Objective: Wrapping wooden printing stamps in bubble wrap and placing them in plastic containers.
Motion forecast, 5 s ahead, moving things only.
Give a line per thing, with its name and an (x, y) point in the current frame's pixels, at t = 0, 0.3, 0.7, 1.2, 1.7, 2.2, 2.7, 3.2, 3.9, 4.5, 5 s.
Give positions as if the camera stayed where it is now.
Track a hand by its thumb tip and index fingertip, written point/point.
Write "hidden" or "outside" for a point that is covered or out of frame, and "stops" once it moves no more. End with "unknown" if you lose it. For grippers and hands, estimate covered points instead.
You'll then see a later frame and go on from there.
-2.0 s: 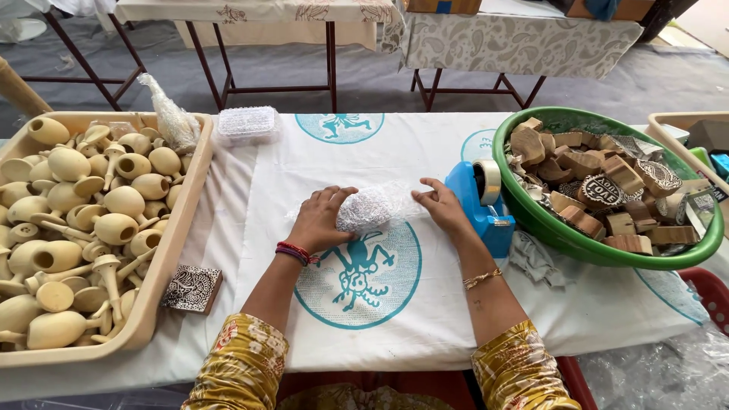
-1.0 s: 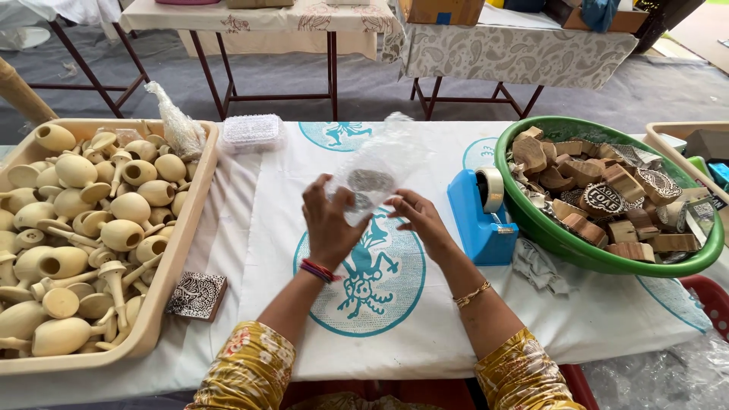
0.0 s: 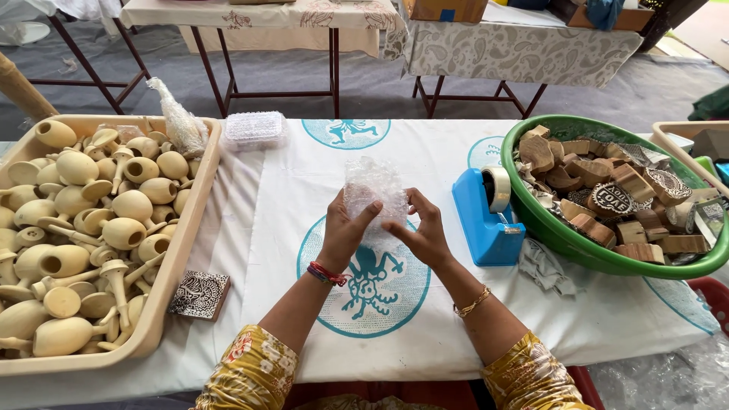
bubble-wrapped plastic container with stamp: (375, 203) (388, 200) (388, 201) (390, 206) (388, 208) (386, 207) (385, 209) (386, 211) (386, 213) (388, 217) (382, 217)
left hand: (379, 204)/(375, 190) (381, 202)/(377, 184) (386, 206)/(382, 189) (357, 194)/(372, 181) (376, 204)/(385, 196) (377, 208)/(384, 203) (379, 205)/(382, 208) (385, 208)/(385, 182) (386, 222)/(395, 188) (378, 205)/(389, 194) (386, 201)/(371, 169)
right hand: (382, 227)/(390, 206) (404, 197)/(394, 192) (401, 201)/(393, 190) (406, 197)/(401, 181) (401, 201)/(395, 182) (399, 201)/(390, 187) (426, 195)/(401, 180) (406, 206)/(397, 192) (397, 213)/(395, 195) (402, 206)/(396, 201) (397, 215)/(398, 210)

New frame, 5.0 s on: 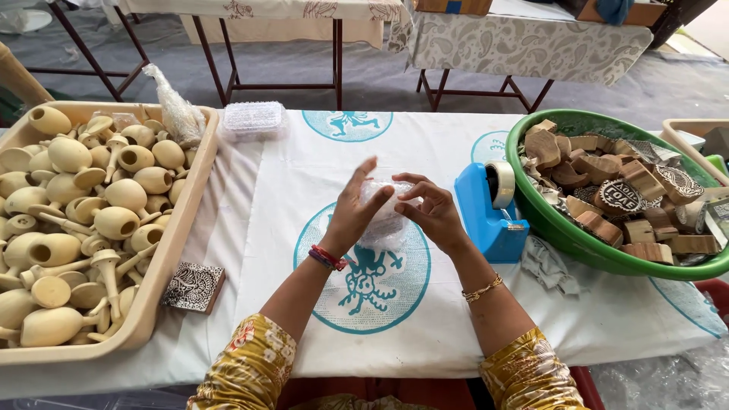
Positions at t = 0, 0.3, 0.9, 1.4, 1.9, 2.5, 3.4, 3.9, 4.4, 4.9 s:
strip of clear tape: hidden hidden hidden hidden hidden hidden (518, 209) (514, 224) (516, 226) (516, 231)
left hand: (389, 193)/(374, 160) (392, 207)/(387, 180) (389, 209)/(383, 182) (390, 216)/(382, 188) (391, 210)/(383, 190) stops
right hand: (400, 208)/(401, 202) (401, 211)/(400, 201) (401, 204)/(398, 174) (398, 201)/(399, 176) (414, 203)/(429, 175) (523, 197)/(534, 203) (530, 215)/(524, 217) (529, 237)/(522, 238) (523, 243)/(520, 248) (517, 240)/(514, 250)

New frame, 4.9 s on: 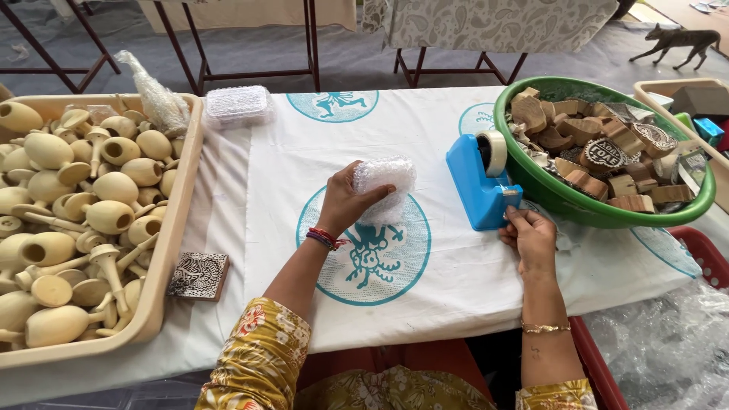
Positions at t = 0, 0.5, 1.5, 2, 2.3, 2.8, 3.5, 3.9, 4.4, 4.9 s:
bubble-wrapped plastic container with stamp: (384, 186) (380, 183) (372, 174) (375, 173) (375, 171) (374, 174) stops
left hand: (392, 189)/(381, 174) (388, 184)/(374, 172) (380, 176)/(360, 164) (383, 179)/(361, 162) (383, 179)/(359, 162) (379, 182)/(360, 162) (382, 180)/(358, 169) stops
right hand: (509, 207)/(507, 217) (477, 214)/(477, 223) (394, 172)/(394, 187) (388, 173)/(380, 184) (388, 173)/(382, 186) (386, 172)/(382, 187) (381, 176)/(379, 192) (395, 175)/(390, 182) (377, 182)/(386, 163) (378, 186)/(378, 172)

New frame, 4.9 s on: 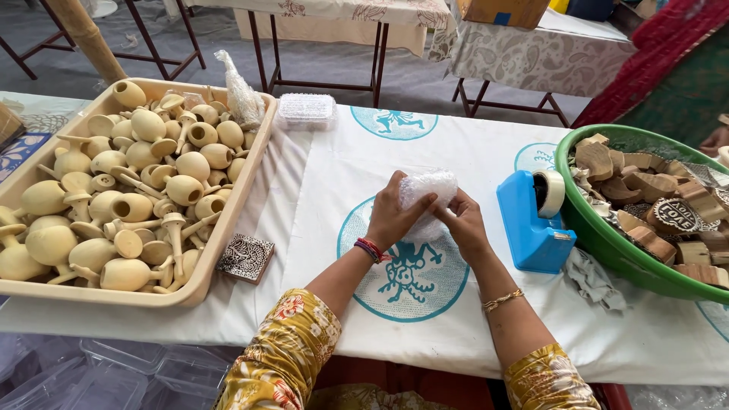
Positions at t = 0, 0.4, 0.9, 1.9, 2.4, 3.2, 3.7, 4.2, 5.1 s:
bubble-wrapped plastic container with stamp: (427, 196) (425, 193) (435, 171) (419, 196) (428, 189) (437, 205) (445, 207) (442, 211) (435, 207)
left hand: (434, 199)/(413, 183) (434, 211)/(418, 155) (419, 189)/(412, 174) (399, 172)/(402, 170) (424, 203)/(421, 175) (441, 205)/(440, 185) (444, 207)/(444, 193) (442, 208)/(442, 193) (430, 198)/(437, 178)
right hand: (432, 206)/(433, 192) (433, 212)/(442, 175) (457, 192)/(505, 158) (433, 213)/(442, 182) (438, 208)/(447, 179) (448, 202)/(442, 195) (460, 199)/(477, 160) (454, 216)/(456, 190) (454, 190)/(449, 185)

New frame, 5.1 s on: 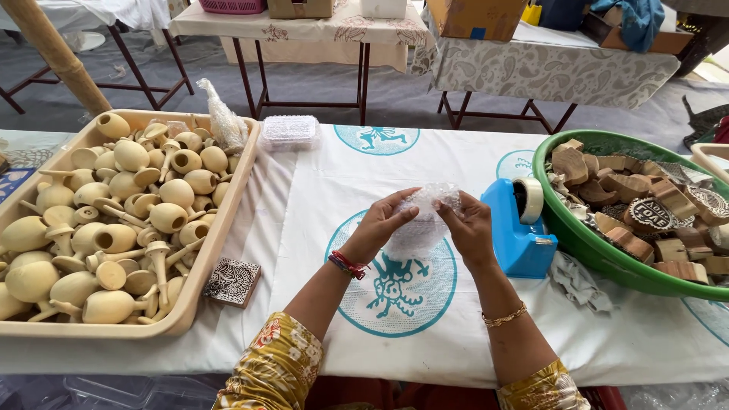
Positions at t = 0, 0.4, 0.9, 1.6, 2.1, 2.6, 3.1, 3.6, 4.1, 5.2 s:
left hand: (414, 211)/(420, 191) (416, 210)/(420, 207) (413, 212)/(419, 212) (411, 211)/(414, 186) (415, 222)/(420, 190) (408, 218)/(418, 211) (415, 220)/(422, 207) (415, 224)/(417, 203) (417, 220)/(422, 196) (421, 217)/(413, 199)
right hand: (437, 203)/(432, 198) (432, 207)/(428, 205) (426, 207)/(440, 193) (421, 215)/(438, 193) (415, 220)/(421, 199) (424, 220)/(423, 211) (423, 220)/(424, 196) (421, 229)/(419, 204) (430, 216)/(426, 199) (539, 220)/(543, 218)

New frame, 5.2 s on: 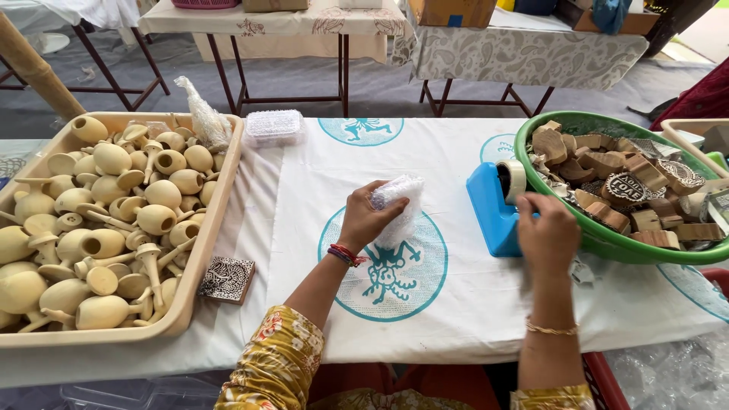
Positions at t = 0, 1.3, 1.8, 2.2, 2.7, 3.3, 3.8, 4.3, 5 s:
bubble-wrapped plastic container with stamp: (395, 205) (396, 199) (395, 201) (395, 203) (392, 199) (382, 191) (388, 193) (381, 193) (382, 197)
strip of clear tape: hidden (523, 215) (527, 221) (528, 238) hidden hidden hidden hidden hidden
left hand: (407, 204)/(398, 187) (408, 206)/(399, 187) (408, 206)/(398, 188) (407, 204)/(398, 185) (401, 198)/(392, 183) (387, 191)/(382, 177) (398, 199)/(390, 179) (388, 189)/(381, 176) (393, 197)/(386, 182)
right hand: (519, 198)/(523, 196) (537, 226)/(557, 217) (531, 232)/(533, 235) (529, 240)/(532, 244) (454, 204)/(453, 206) (405, 192)/(419, 160) (403, 192)/(417, 163) (404, 192)/(405, 193) (397, 193)/(412, 190)

